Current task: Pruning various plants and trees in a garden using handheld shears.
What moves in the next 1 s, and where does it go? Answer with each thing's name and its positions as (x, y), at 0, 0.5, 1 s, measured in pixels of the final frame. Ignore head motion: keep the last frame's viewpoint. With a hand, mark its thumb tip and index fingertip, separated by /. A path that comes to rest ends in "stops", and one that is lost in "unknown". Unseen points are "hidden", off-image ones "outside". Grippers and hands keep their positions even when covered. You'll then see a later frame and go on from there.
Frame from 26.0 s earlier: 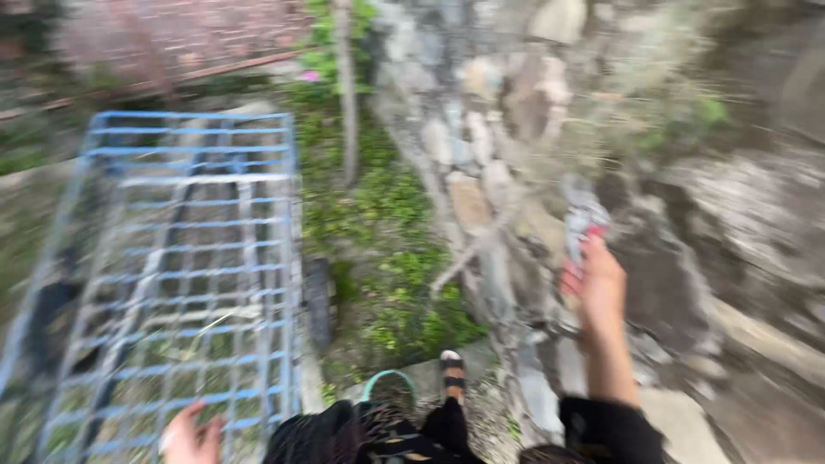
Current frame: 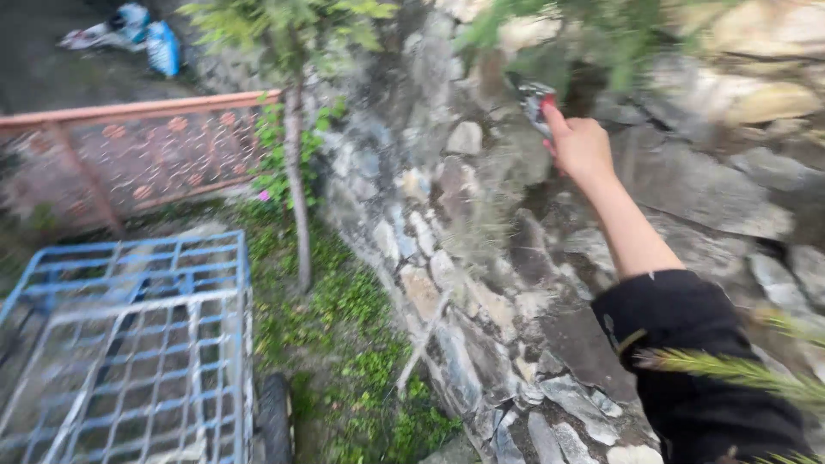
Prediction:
red and silver pruning shears: (541, 110) (338, 365) (284, 400)
right hand: (543, 111)/(545, 150) (349, 359)/(345, 393) (296, 404)/(294, 432)

